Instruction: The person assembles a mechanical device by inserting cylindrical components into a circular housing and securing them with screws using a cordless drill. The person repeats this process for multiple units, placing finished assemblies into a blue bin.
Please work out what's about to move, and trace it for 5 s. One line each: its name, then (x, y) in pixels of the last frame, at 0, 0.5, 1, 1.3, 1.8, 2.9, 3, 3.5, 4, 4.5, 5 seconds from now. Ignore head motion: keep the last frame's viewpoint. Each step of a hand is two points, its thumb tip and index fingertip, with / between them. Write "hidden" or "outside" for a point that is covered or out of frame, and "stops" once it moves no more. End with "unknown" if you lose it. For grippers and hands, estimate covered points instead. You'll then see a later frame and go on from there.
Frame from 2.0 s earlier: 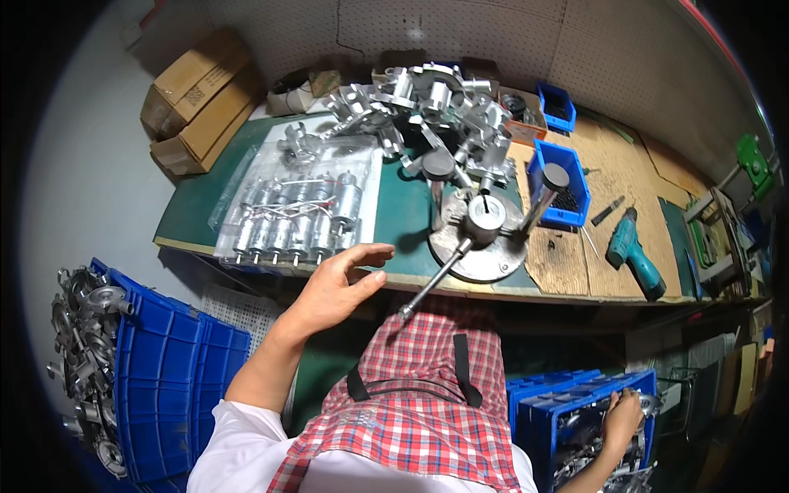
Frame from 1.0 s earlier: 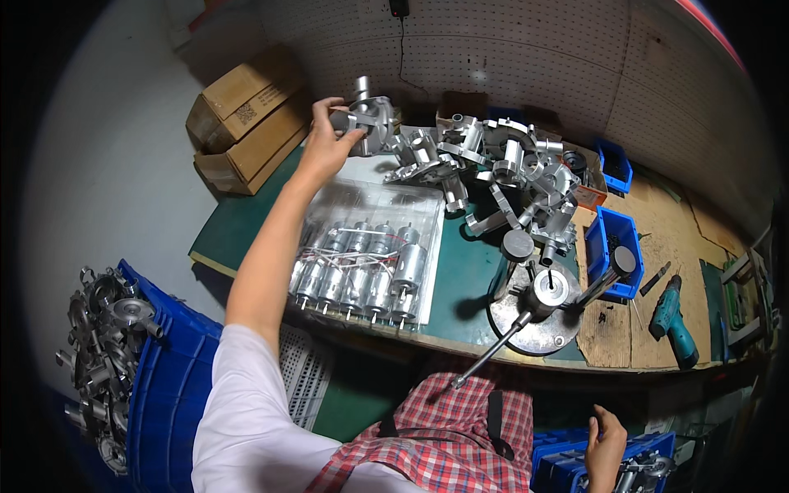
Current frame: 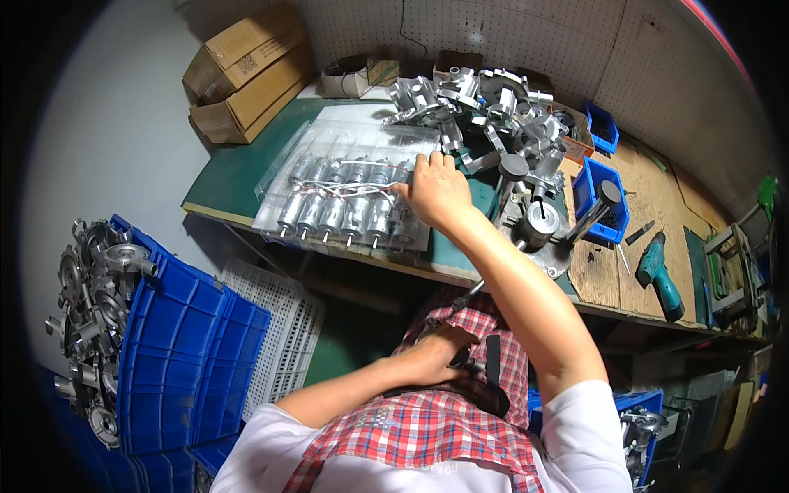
silver cylindrical motor with wires: (405, 185) (397, 176) (453, 149) (447, 170) (499, 200) (475, 290) (485, 294) (475, 341) (464, 339) (463, 341) (491, 332)
clear plastic tray: (343, 182) (326, 212) (347, 121) (308, 162) (283, 434) hidden hidden hidden hidden hidden hidden
steel fixture lever: (473, 291) (473, 291) (473, 291) (473, 291) (473, 291) (473, 291) (473, 291) (473, 291) (473, 291) (473, 291) (470, 241)
left hand: (466, 374)/(475, 341) (465, 362)/(472, 336) (357, 260)/(354, 265) (223, 257)/(233, 246) (237, 442)/(235, 442) (481, 315)/(473, 271) (485, 314)/(483, 270) (442, 368)/(442, 311) (466, 361)/(463, 322) (429, 365)/(438, 332) (431, 253)/(441, 229)
right hand: (398, 187)/(423, 169) (402, 185)/(412, 157) (437, 152)/(461, 137) (431, 173)/(451, 143) (483, 199)/(496, 171) (548, 294)/(546, 254) (505, 324)/(524, 265) (476, 355)/(495, 324) (468, 351)/(481, 323) (452, 355)/(479, 340) (486, 335)/(499, 337)

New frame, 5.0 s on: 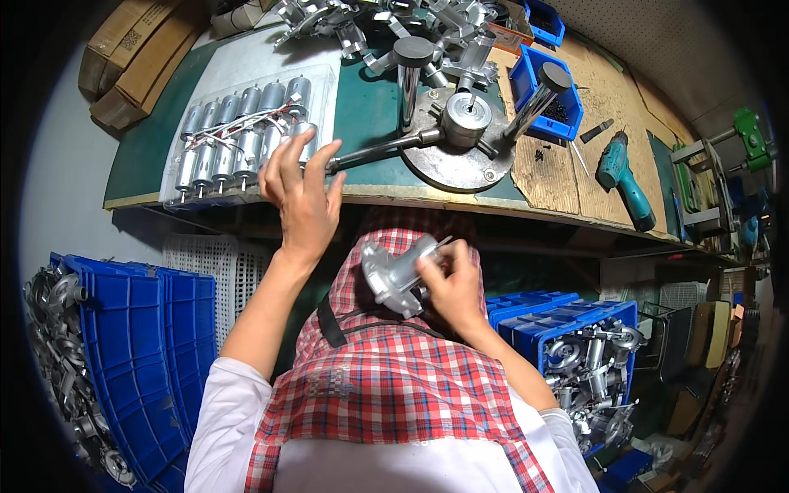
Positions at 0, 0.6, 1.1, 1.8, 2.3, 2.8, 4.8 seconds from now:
circular cast metal housing: (394, 276) (423, 258) (415, 266) (390, 257) (367, 239) (392, 235) (398, 246)
small black screw: hidden hidden hidden hidden hidden (535, 158) (407, 235)
left hand: (332, 175)/(333, 145) (423, 261)/(413, 218) (405, 259)/(407, 229) (389, 242)/(387, 219) (381, 221)/(377, 195) (396, 225)/(390, 196) (405, 245)/(396, 220)
right hand: (419, 258)/(437, 257) (436, 269)/(423, 252) (425, 265)/(411, 255) (418, 254)/(418, 239) (543, 158)/(541, 149) (536, 169)/(541, 162) (463, 203)/(470, 200)

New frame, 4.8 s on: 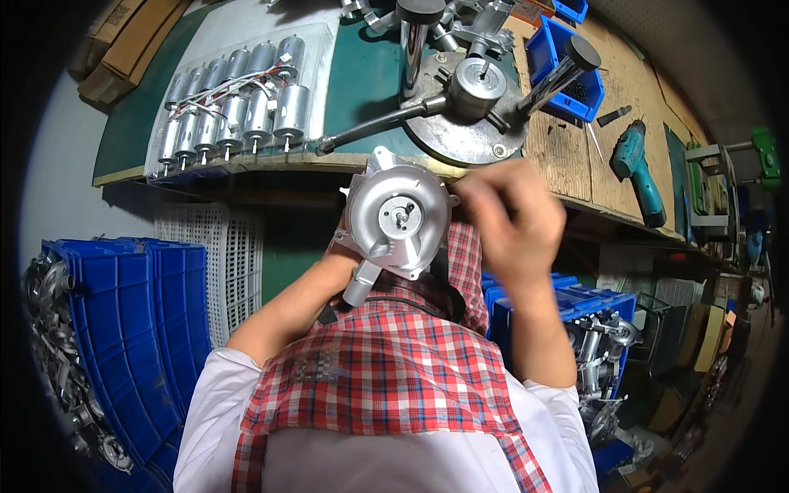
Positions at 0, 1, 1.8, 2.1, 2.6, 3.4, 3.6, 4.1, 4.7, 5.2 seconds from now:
circular cast metal housing: (398, 218) hidden hidden hidden hidden hidden hidden hidden (365, 246) (369, 248)
teal cordless drill: (635, 168) (635, 168) (635, 168) (635, 168) (635, 168) (632, 168) (671, 188) (491, 283) (484, 299) (494, 284)
small black screw: hidden hidden (409, 222) (412, 225) (408, 242) hidden hidden hidden hidden hidden
right hand: (475, 181)/(483, 178) (451, 208)/(443, 178) (426, 221)/(435, 209) (421, 228)/(428, 218) (427, 275)/(416, 244) (627, 183)/(644, 166) (646, 193)/(646, 191) (472, 320)/(474, 301) (471, 324)/(473, 280) (472, 316)/(474, 297)

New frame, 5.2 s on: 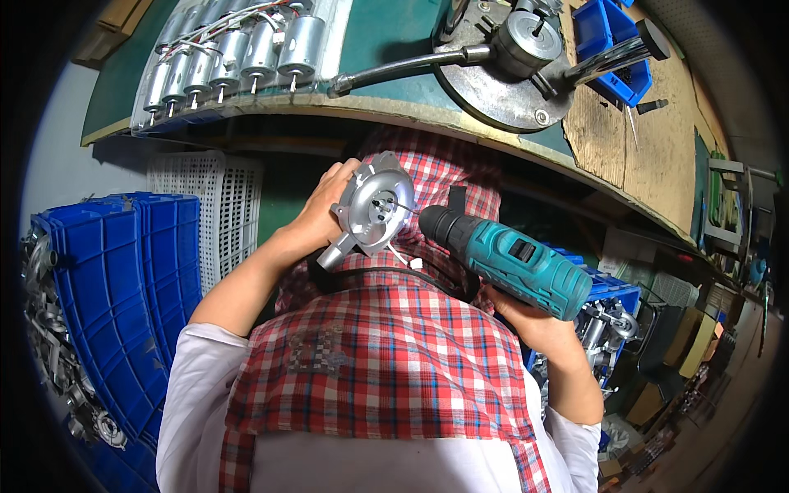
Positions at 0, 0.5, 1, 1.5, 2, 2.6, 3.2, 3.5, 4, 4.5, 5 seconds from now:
circular cast metal housing: (376, 206) (377, 204) (380, 203) (375, 196) (374, 197) (381, 201) outside outside outside outside outside
steel fixture lever: (407, 67) (407, 67) (407, 67) (407, 67) (407, 67) (407, 67) hidden hidden hidden (380, 97) (466, 122)
teal cordless drill: (514, 261) (509, 274) (503, 276) (509, 280) (502, 276) (503, 274) (692, 192) (653, 161) (666, 172) stops
left hand: (370, 215)/(372, 183) (372, 219)/(375, 180) (370, 212)/(376, 182) (371, 202)/(373, 167) (371, 200)/(376, 167) (370, 203)/(375, 172) (508, 36)/outside (533, 29)/outside (525, 37)/(527, 9) (539, 48)/(540, 23) (550, 47)/(539, 19)
right hand: (488, 295)/(492, 273) (481, 316)/(484, 285) (481, 306)/(486, 269) (482, 315)/(485, 286) (480, 314)/(485, 283) (480, 310)/(487, 284) (673, 204)/(702, 192) (650, 180)/(676, 156) (560, 123)/(572, 113) (342, 114)/(346, 109) (415, 171)/(418, 159)

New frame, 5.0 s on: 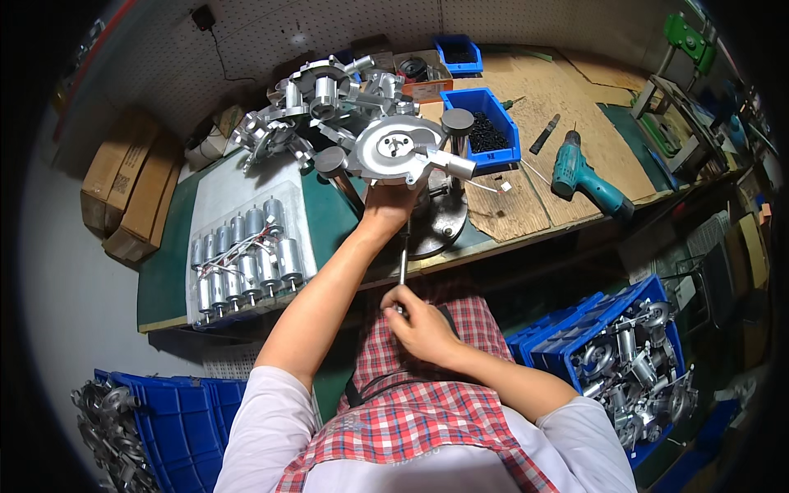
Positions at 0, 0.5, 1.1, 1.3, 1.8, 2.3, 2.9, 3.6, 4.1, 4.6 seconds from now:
steel fixture lever: (403, 265) (467, 253) (476, 231) stops
teal cordless drill: (581, 176) (581, 176) (574, 169) (596, 144) outside (421, 12) (385, 25) (379, 19) (374, 0) (413, 5)
left hand: (430, 175)/(415, 158) (430, 178)/(419, 156) (396, 224)/(370, 201) (343, 218)/(335, 199) (445, 82)/(427, 58) (436, 84)/(418, 74) (420, 67)/(407, 64) (414, 66)/(389, 50) (407, 40)/(368, 17) (444, 66)/(413, 29)
right hand: (388, 312)/(388, 303) (507, 257)/(504, 235) (581, 187)/(589, 162) (587, 168)/(593, 153) (462, 44)/(466, 14) (441, 47)/(453, 20) (432, 24)/outside (409, 22)/outside (398, 18)/outside (445, 13)/outside

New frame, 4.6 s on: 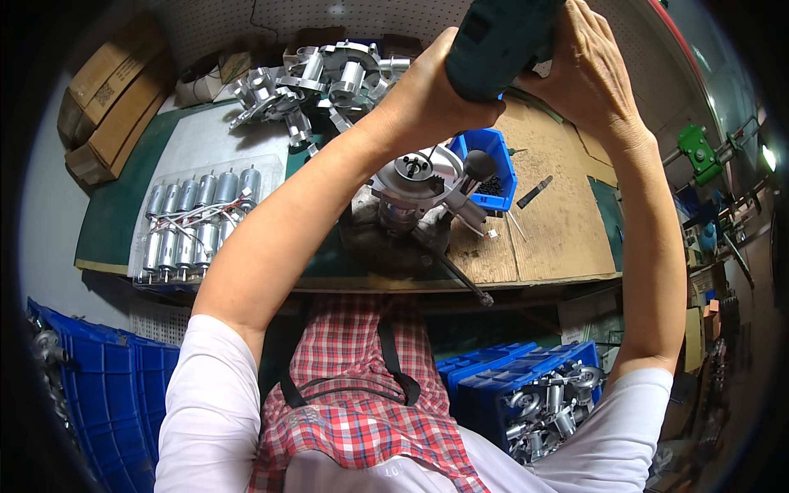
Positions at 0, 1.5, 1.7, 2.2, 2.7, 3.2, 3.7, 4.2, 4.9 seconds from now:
teal cordless drill: (502, 43) (506, 51) (508, 49) (511, 52) (493, 57) (502, 63) (503, 55) (497, 58) (481, 63)
left hand: (499, 113)/(482, 62) (494, 119)/(492, 89) (498, 120)/(494, 94) (495, 125)/(489, 79) (490, 122)/(483, 76) (493, 123)/(487, 82) (493, 114)/(471, 65) (503, 90)/(495, 24) (477, 126)/(475, 106)
right hand: (524, 65)/(540, 1) (548, 87)/(562, 29) (552, 87)/(563, 30) (542, 72)/(557, 25) (536, 74)/(544, 29) (540, 83)/(549, 30) (500, 68)/outside (509, 31)/outside (509, 74)/(528, 7)

